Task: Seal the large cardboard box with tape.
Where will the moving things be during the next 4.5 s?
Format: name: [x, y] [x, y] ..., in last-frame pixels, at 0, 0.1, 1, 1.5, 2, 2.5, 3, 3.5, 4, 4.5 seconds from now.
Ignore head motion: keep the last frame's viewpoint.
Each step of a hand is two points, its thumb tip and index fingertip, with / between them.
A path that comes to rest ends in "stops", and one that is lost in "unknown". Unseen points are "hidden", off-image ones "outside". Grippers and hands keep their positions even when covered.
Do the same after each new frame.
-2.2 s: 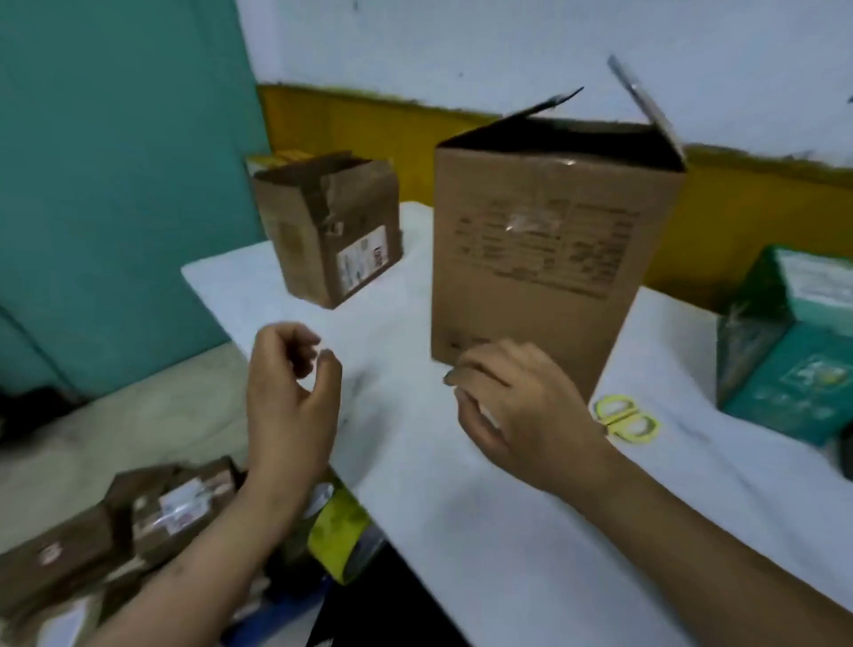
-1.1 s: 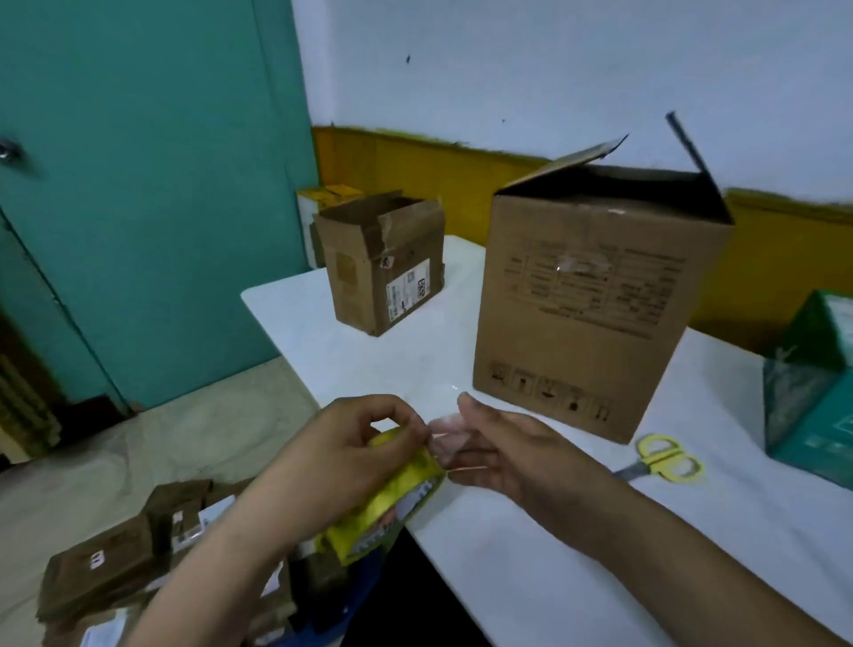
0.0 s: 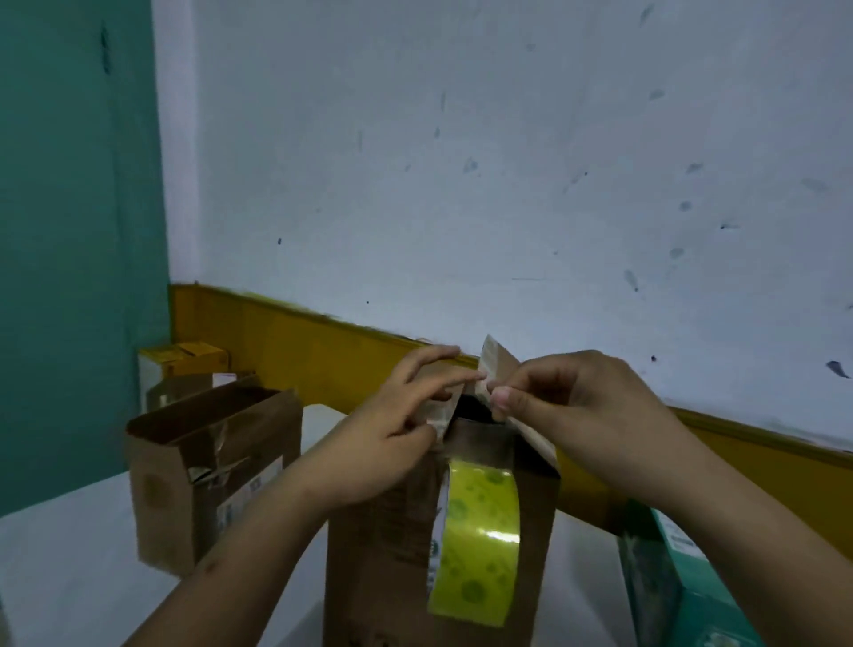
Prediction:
large brown cardboard box: [420, 534] [416, 535] [435, 533] [442, 523] [468, 542] [468, 500] stops
yellow packing tape roll: [473, 543] [459, 545] [461, 464] [472, 396] [418, 424] [461, 357] [533, 360] [523, 371] stops
left hand: [428, 424]/[485, 375] [419, 427]/[471, 399] [449, 351]/[470, 397] [410, 374]/[414, 420] [358, 338]/[379, 339] [485, 341]/[428, 350] [563, 319]/[517, 338] [562, 335]/[517, 350] [560, 337]/[523, 352] [531, 325]/[518, 353]
right hand: [489, 388]/[492, 410] [473, 392]/[478, 415] [443, 341]/[447, 365] [475, 378]/[470, 391] [484, 373]/[482, 394] [499, 370]/[498, 368] [560, 371]/[561, 374] [572, 383]/[569, 387] [579, 373]/[585, 391] [524, 379]/[519, 387]

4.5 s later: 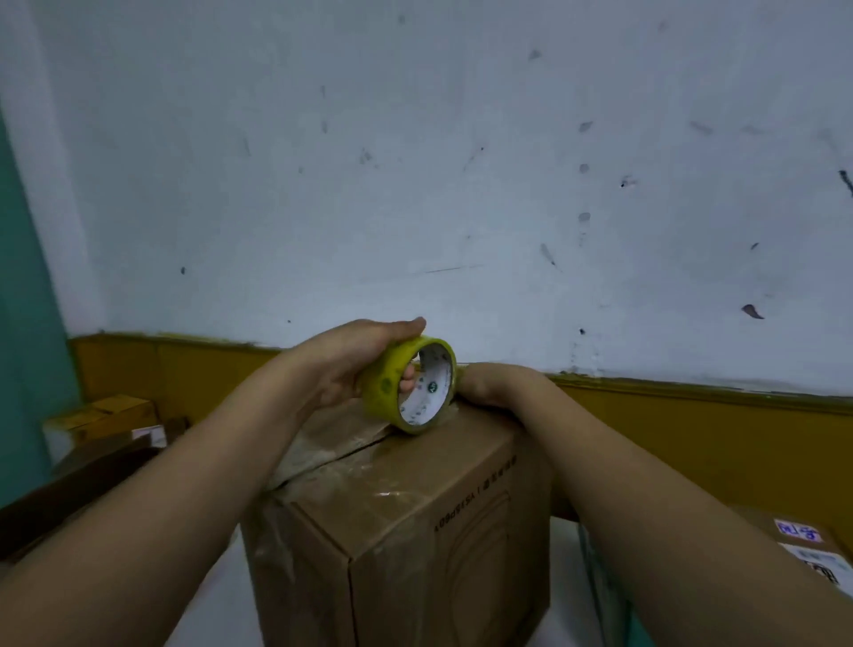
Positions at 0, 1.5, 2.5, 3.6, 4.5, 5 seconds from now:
large brown cardboard box: [407, 534] [402, 584] [413, 601] stops
yellow packing tape roll: [413, 384] outside outside outside outside outside
yellow-handled scissors: hidden outside outside [403, 618] outside outside
left hand: [428, 325]/[419, 360] [225, 520]/[204, 598] [368, 552]/[398, 575] [366, 594]/[385, 587] outside outside
right hand: [446, 381]/[446, 389] [204, 508]/[242, 437] outside outside outside outside

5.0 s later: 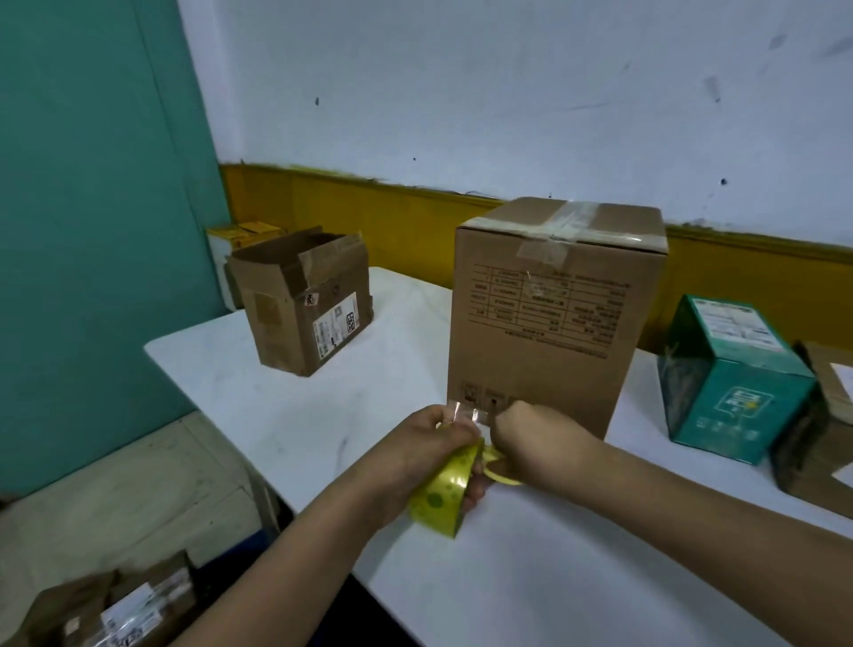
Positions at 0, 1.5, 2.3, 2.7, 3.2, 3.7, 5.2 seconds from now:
yellow packing tape roll: [449, 488] [316, 625] hidden hidden hidden hidden [287, 625]
left hand: [478, 427]/[475, 430] [351, 570]/[363, 565] [547, 213]/[558, 209] [548, 240]/[548, 219] [526, 213]/[504, 245] [512, 231]/[515, 248] [341, 522]/[351, 542]
right hand: [489, 452]/[520, 453] [346, 517]/[397, 458] [532, 247]/[546, 242] [556, 244]/[545, 231] [633, 240]/[610, 256] [608, 223]/[614, 248] [344, 487]/[341, 491]

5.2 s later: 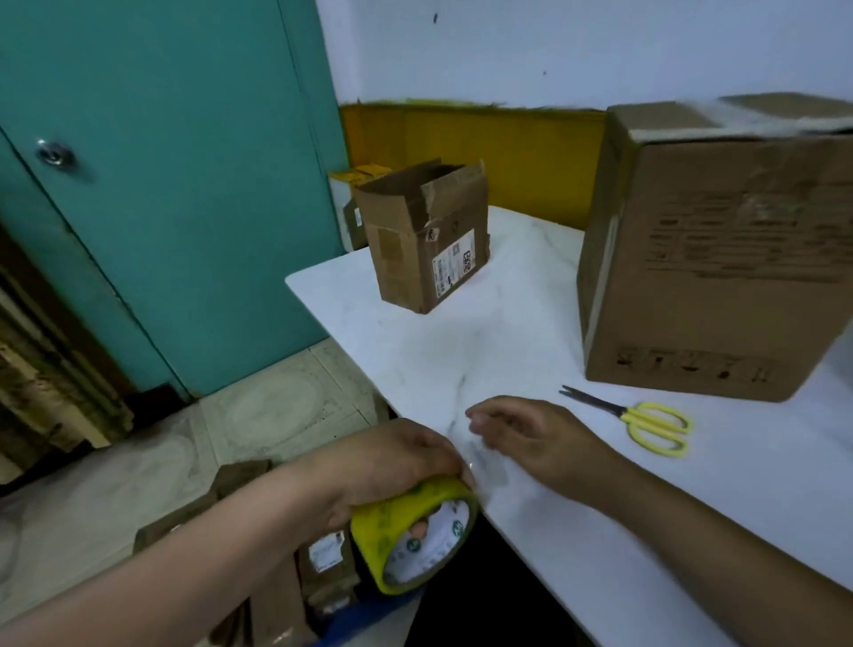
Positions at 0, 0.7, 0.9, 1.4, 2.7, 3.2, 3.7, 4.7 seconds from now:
large brown cardboard box: [720, 253] [720, 253] [720, 253] [720, 253] [781, 210] [786, 203] [757, 203] [708, 298]
yellow packing tape roll: [416, 536] [701, 166] [677, 44] [555, 94] [696, 311] [695, 306] [695, 306] outside
left hand: [467, 456]/[476, 475] outside/[803, 31] outside/[689, 35] [663, 42]/[578, 69] [741, 246]/[687, 287] [645, 156]/[600, 173] [668, 130]/[633, 165] outside
right hand: [469, 422]/[465, 426] outside outside outside [788, 143]/[783, 108] [765, 194]/outside outside [842, 186]/outside

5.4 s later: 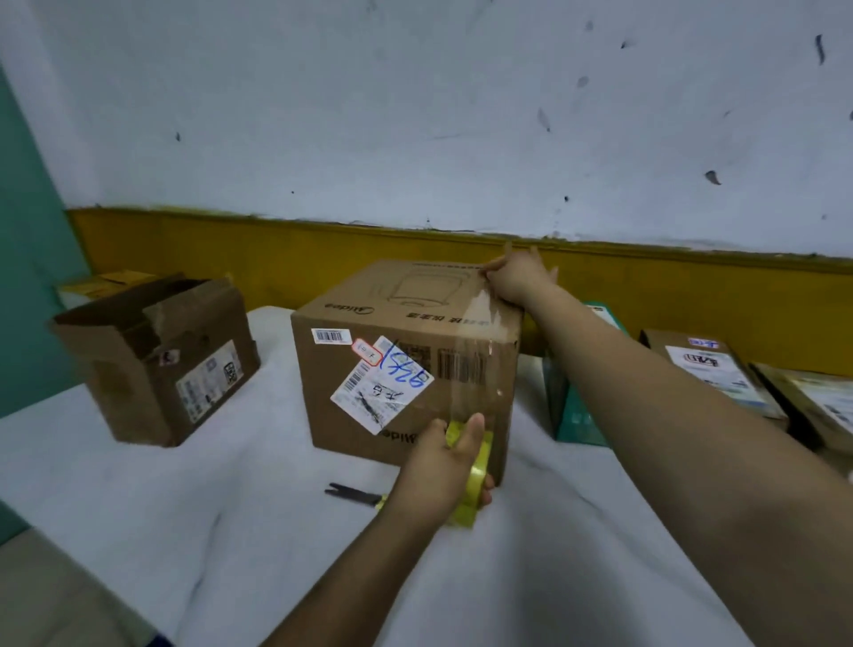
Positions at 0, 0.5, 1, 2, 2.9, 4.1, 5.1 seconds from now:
large brown cardboard box: [413, 367] [413, 367] [419, 309] [452, 346] [436, 346] [434, 302] [426, 373]
yellow packing tape roll: [468, 475] [464, 472] [464, 472] [428, 369] [468, 444] [486, 395] [477, 510]
left hand: [478, 410]/[474, 433] [408, 373]/[361, 379] [367, 254]/[337, 292] [466, 270]/[444, 334] [487, 371]/[497, 409] [366, 275]/[340, 296] [483, 428]/[498, 491]
right hand: [484, 275]/[478, 271] [460, 375]/[493, 293] [485, 275]/[487, 289] [518, 247]/[524, 255] [467, 320]/[501, 261] [491, 271]/[522, 277] [512, 294]/[507, 287]

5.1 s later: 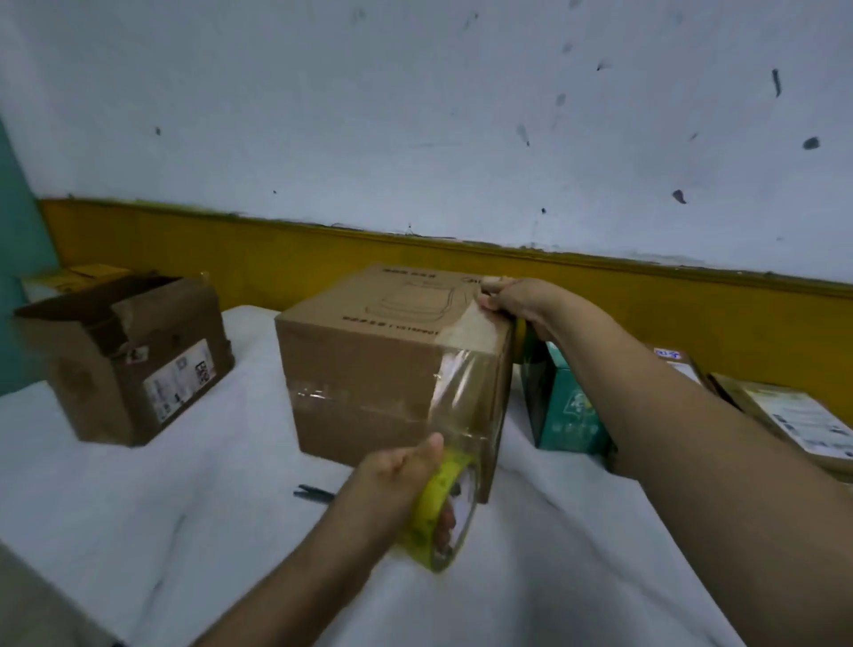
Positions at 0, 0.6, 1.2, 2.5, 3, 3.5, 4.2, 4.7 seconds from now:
large brown cardboard box: [400, 374] [400, 374] [409, 297] [420, 339] [416, 345] stops
yellow packing tape roll: [441, 511] [440, 493] [440, 493] [444, 384] [433, 378] [442, 370] [444, 381] [441, 409]
yellow-handled scissors: [320, 496] [320, 496] [320, 496] [320, 496] [320, 496] [339, 517] [544, 374] [503, 367]
left hand: [448, 430]/[461, 492] [383, 385]/[370, 399] [353, 233]/[312, 278] [455, 315]/[450, 353] [402, 294]/[424, 344] [311, 496]/[323, 492] [455, 322]/[456, 334] [453, 345]/[462, 359]
right hand: [485, 300]/[481, 294] [446, 387]/[474, 321] [483, 255]/[489, 271] [499, 243]/[525, 237] [447, 293]/[442, 256] [366, 515]/[381, 510] [538, 384]/[539, 410] [497, 376]/[527, 409]

